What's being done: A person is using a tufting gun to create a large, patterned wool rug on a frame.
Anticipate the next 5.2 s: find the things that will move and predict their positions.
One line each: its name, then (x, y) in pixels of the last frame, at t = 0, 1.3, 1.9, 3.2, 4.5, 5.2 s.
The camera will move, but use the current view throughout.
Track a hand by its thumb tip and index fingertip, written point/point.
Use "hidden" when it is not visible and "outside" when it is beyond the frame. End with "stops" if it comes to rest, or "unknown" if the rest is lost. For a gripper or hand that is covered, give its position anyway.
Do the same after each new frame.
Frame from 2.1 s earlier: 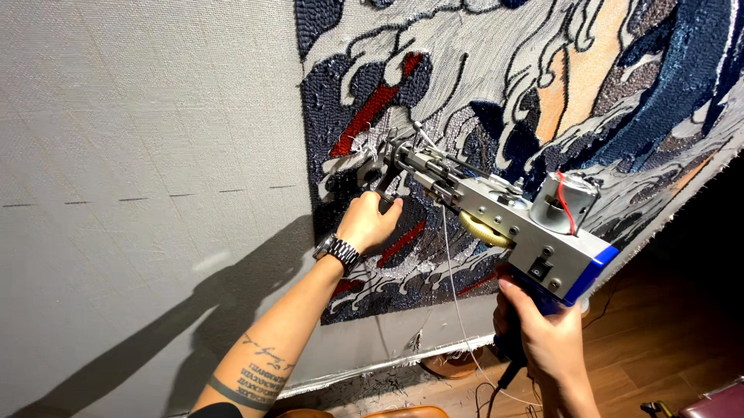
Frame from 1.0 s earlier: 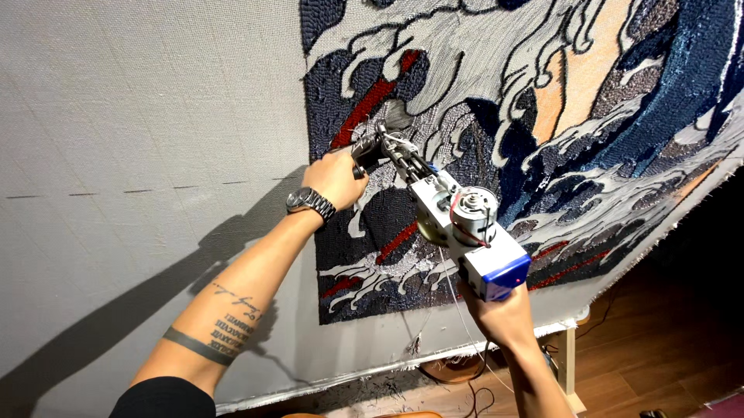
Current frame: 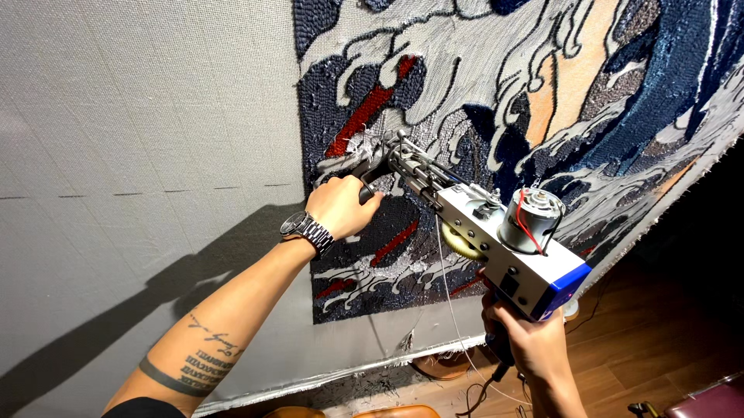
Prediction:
silver and blue tufting gun: (491, 236) (458, 204) (460, 199) (470, 181) (534, 226) (542, 223)
left hand: (382, 193)/(354, 211) (356, 171)/(341, 177) (357, 161)/(342, 169) (360, 142)/(343, 148) (458, 187)/(456, 196) (462, 183)/(457, 182)
right hand: (495, 307)/(502, 283) (456, 273)/(447, 262) (455, 263)/(454, 273) (464, 243)/(461, 254) (522, 302)/(514, 271) (525, 301)/(508, 267)

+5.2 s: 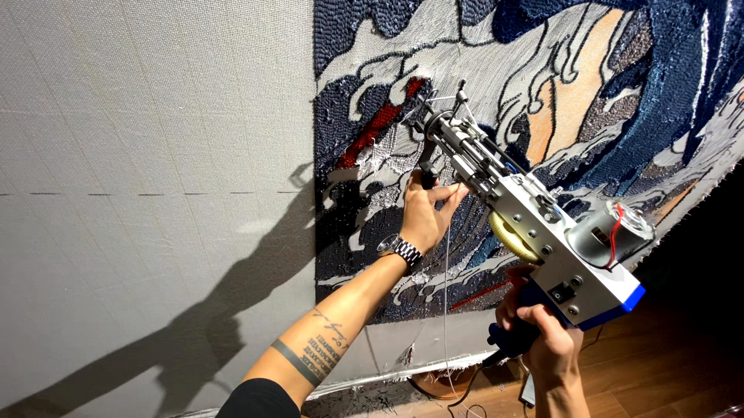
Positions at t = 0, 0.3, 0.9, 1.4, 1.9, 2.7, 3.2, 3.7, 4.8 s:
silver and blue tufting gun: (541, 235) (537, 230) (537, 236) (535, 236) (534, 237) (559, 250) (552, 259) (522, 239) (519, 233)
white yarn strand: (448, 279) (456, 271) (456, 274) (465, 273) (459, 273) (472, 282) (465, 285) (445, 279) (444, 273)
left hand: (464, 194)/(459, 194) (435, 185)/(426, 195) (395, 121)/(396, 119) (399, 119)/(397, 122) (399, 110)/(401, 116) (395, 124)/(394, 123) (393, 129)/(391, 127) stops
right hand: (523, 309)/(507, 276) (520, 300)/(504, 271) (519, 308)/(504, 274) (519, 308)/(505, 275) (520, 310)/(513, 274) (538, 326)/(522, 297) (534, 334)/(519, 299) (514, 308)/(503, 278) (513, 301)/(504, 272)

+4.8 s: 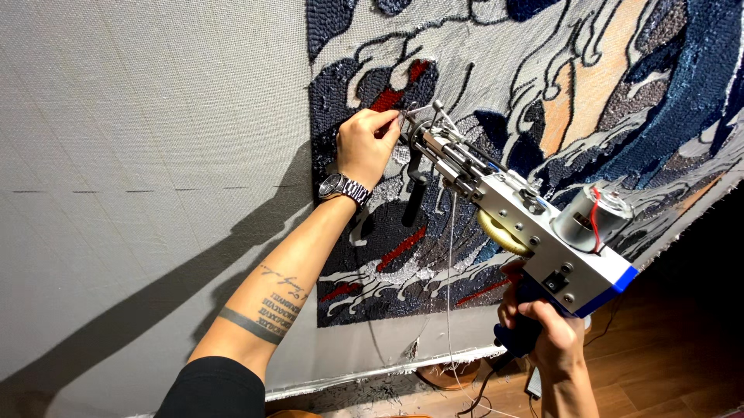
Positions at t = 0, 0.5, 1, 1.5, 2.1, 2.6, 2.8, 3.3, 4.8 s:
silver and blue tufting gun: (531, 232) (530, 223) (511, 197) (535, 216) (536, 215) (523, 201) (521, 197) (539, 217) (559, 235)
white yarn strand: (450, 273) (447, 269) (441, 259) (451, 265) (453, 266) (446, 263) (443, 258) (452, 265) (459, 276)
right hand: (524, 305)/(514, 273) (523, 293)/(511, 266) (509, 268)/(512, 256) (533, 292)/(529, 255) (537, 291)/(531, 256) (524, 273)/(520, 245) (522, 269)/(518, 239) (537, 290)/(527, 258) (553, 310)/(544, 268)

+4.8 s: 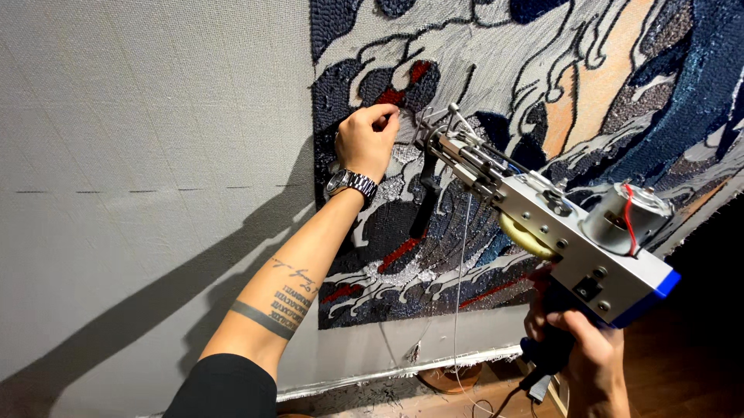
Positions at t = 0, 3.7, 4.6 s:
silver and blue tufting gun: (560, 238) outside (562, 252)
white yarn strand: (459, 279) hidden (449, 307)
left hand: (393, 115)/(397, 113) (431, 392)/(426, 373) (406, 216)/(387, 221)
right hand: (553, 314)/(544, 272) outside (562, 338)/(531, 303)

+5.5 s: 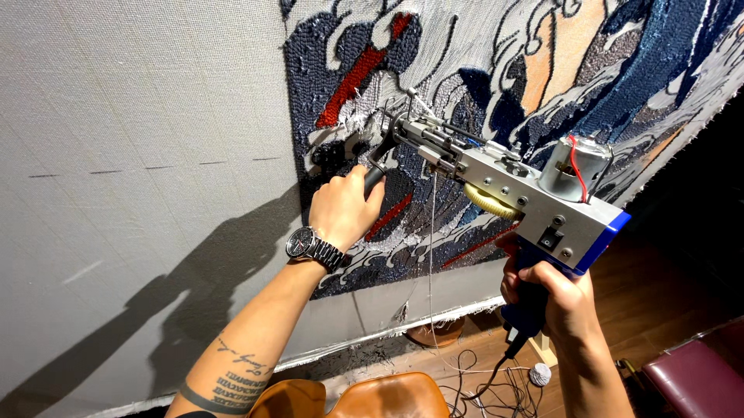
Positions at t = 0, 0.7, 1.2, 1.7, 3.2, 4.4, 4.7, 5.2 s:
silver and blue tufting gun: (523, 197) (487, 176) (470, 174) (472, 163) (485, 155) (553, 191) (566, 187) (579, 205)
white yarn strand: (431, 255) (431, 255) (431, 255) (431, 255) (431, 255) (459, 234) (455, 235) (469, 243)
left hand: (382, 185)/(364, 188) (362, 168)/(347, 173) (352, 155)/(335, 159) (353, 147)/(336, 156) (379, 135)/(357, 121) (459, 152)/(460, 149) (463, 149)/(468, 144) (477, 158)/(475, 153)
right hand: (517, 273)/(502, 244) (487, 243)/(480, 226) (470, 237)/(466, 225) (471, 230)/(463, 210) (477, 220)/(471, 201) (547, 272)/(528, 229) (553, 272)/(524, 229) (567, 289)/(540, 245)

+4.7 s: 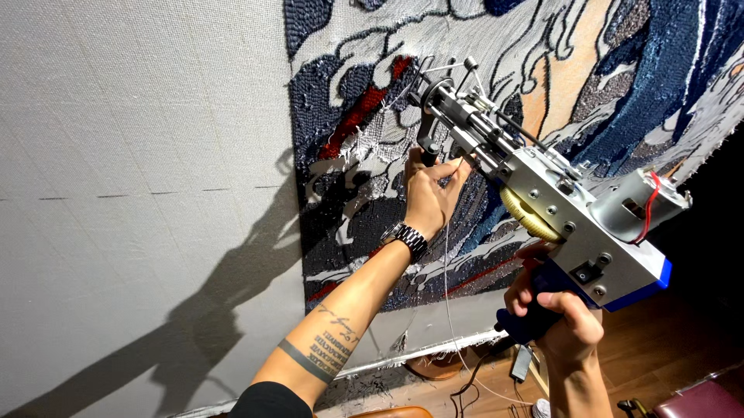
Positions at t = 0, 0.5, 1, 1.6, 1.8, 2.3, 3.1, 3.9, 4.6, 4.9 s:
silver and blue tufting gun: (560, 216) (573, 234) (543, 236) (520, 232) (513, 226) (461, 203) (476, 198) (474, 183) stops
white yarn strand: (446, 261) (459, 270) (442, 287) (431, 286) (431, 280) (428, 280) (428, 263) (430, 244) (436, 243) (454, 245)
left hand: (461, 176)/(466, 172) (474, 186)/(472, 181) (463, 216)/(454, 204) (457, 224)/(441, 211) (455, 219)/(439, 207) (418, 198)/(395, 189) (410, 200)/(384, 189) (408, 185)/(380, 169) (410, 177)/(381, 161) (408, 179)/(378, 161)
right hand: (547, 301)/(519, 257) (562, 318)/(535, 273) (545, 314)/(530, 286) (525, 306)/(512, 275) (520, 297)/(512, 272) (461, 262)/(460, 268) (470, 257)/(470, 253) (470, 247)/(469, 243) (475, 245)/(465, 227) (473, 247)/(464, 230)

